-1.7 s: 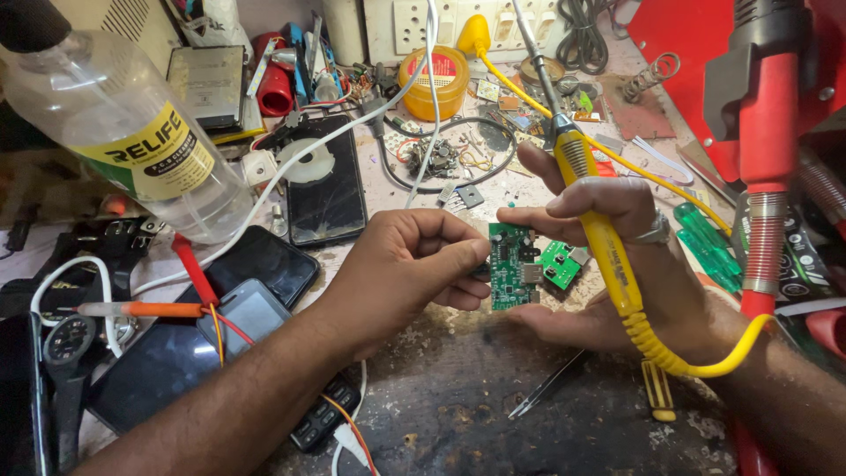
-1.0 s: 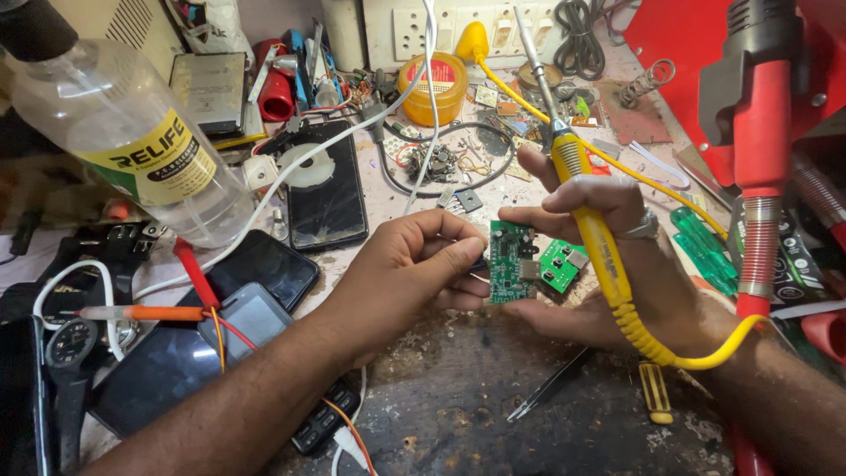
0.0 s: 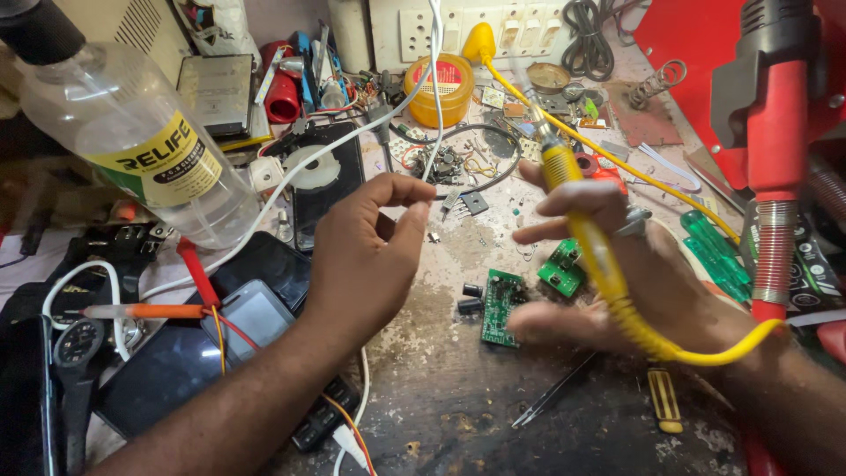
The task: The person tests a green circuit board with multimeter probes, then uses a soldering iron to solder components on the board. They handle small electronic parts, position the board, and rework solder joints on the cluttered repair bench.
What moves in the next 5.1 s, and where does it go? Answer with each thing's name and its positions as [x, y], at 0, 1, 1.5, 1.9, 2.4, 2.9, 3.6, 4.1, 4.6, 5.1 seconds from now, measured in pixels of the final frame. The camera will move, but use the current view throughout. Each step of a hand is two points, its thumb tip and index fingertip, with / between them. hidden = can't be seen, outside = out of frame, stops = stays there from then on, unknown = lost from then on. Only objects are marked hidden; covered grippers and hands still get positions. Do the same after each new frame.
yellow soldering iron: [570, 189] [744, 128] [748, 126] [739, 128] [739, 120] [825, 91] [756, 188] [748, 198] [745, 198] [739, 203]
small dark electronic component: [439, 197] hidden hidden hidden hidden hidden [474, 257] [478, 263] [476, 267] [481, 276]
left hand: [424, 208]/[430, 197] [384, 172]/[391, 162] [406, 123]/[411, 128] [398, 129]/[410, 132] [393, 178]/[395, 168] [456, 246]/[464, 234] [463, 264]/[476, 252] [469, 266]/[477, 255] [466, 268]/[474, 258] [468, 280]/[481, 268]
right hand: [519, 324]/[549, 210] [727, 154]/[741, 104] [736, 143]/[745, 106] [722, 145]/[728, 101] [702, 136]/[735, 92] outside/[799, 115] [795, 157]/[763, 183] [788, 173]/[767, 190] [786, 162]/[754, 193] [785, 178]/[759, 195]

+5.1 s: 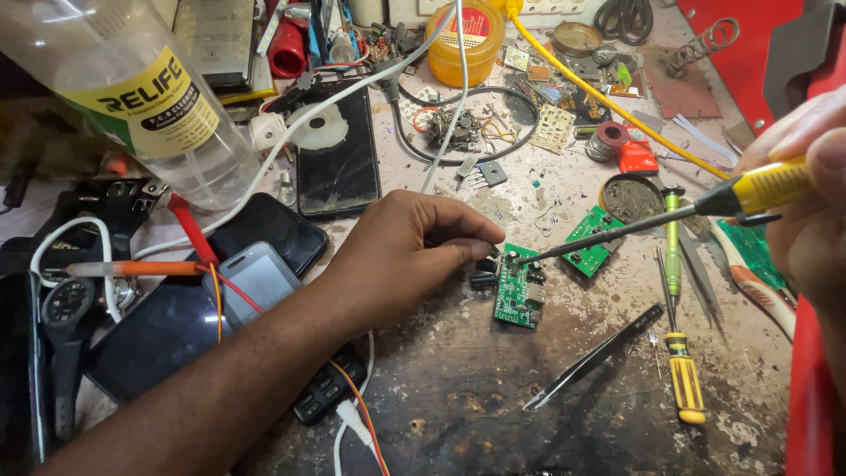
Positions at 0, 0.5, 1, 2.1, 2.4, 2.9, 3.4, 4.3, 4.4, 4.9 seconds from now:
yellow soldering iron: [784, 182] [795, 179] [799, 175] [792, 198] [755, 208] [758, 208] [751, 213] [755, 218] stops
left hand: [480, 255]/[495, 243] [480, 248]/[498, 222] [485, 237]/[485, 238] [492, 242]/[482, 243] [492, 244]/[486, 244] [493, 242]/[486, 245] [492, 247]/[483, 246] stops
right hand: [843, 156]/[808, 174] outside/[799, 173] outside/[802, 166] [792, 176]/[772, 181] [809, 176]/[769, 193] [812, 185]/[763, 191] [795, 184]/[758, 197] [795, 192]/[759, 189] [791, 195]/[758, 199] [791, 199]/[761, 205]

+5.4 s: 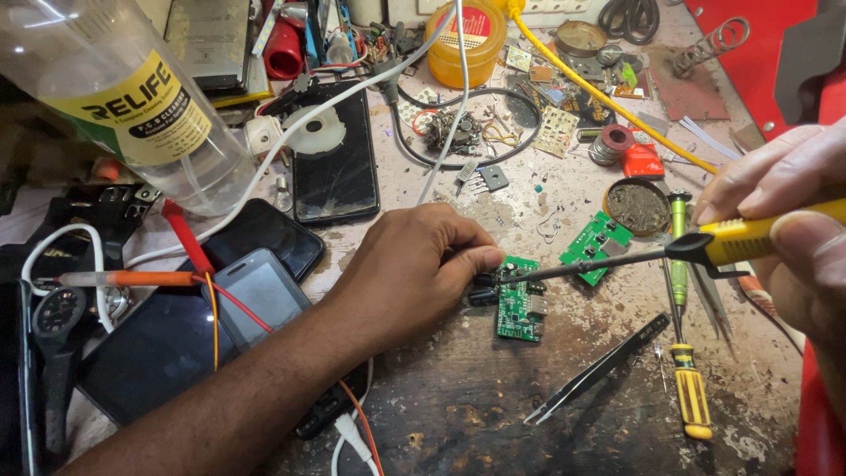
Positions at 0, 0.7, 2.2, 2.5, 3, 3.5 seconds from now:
yellow soldering iron: [753, 238] [816, 192] [628, 189] [671, 178] [739, 233] [735, 256]
green circuit board with black capacitors: [520, 299] [519, 299] [533, 255] [542, 229] [564, 212] [573, 205]
left hand: [493, 260]/[487, 254] [492, 260]/[486, 254] [507, 239]/[510, 233] [507, 239]/[518, 212] [508, 248]/[526, 212] [511, 255]/[522, 226]
right hand: [799, 215]/[769, 209] outside/[811, 165] [530, 314]/[594, 209] [579, 244]/[643, 174] [682, 263]/[625, 228] [631, 290]/[655, 273]

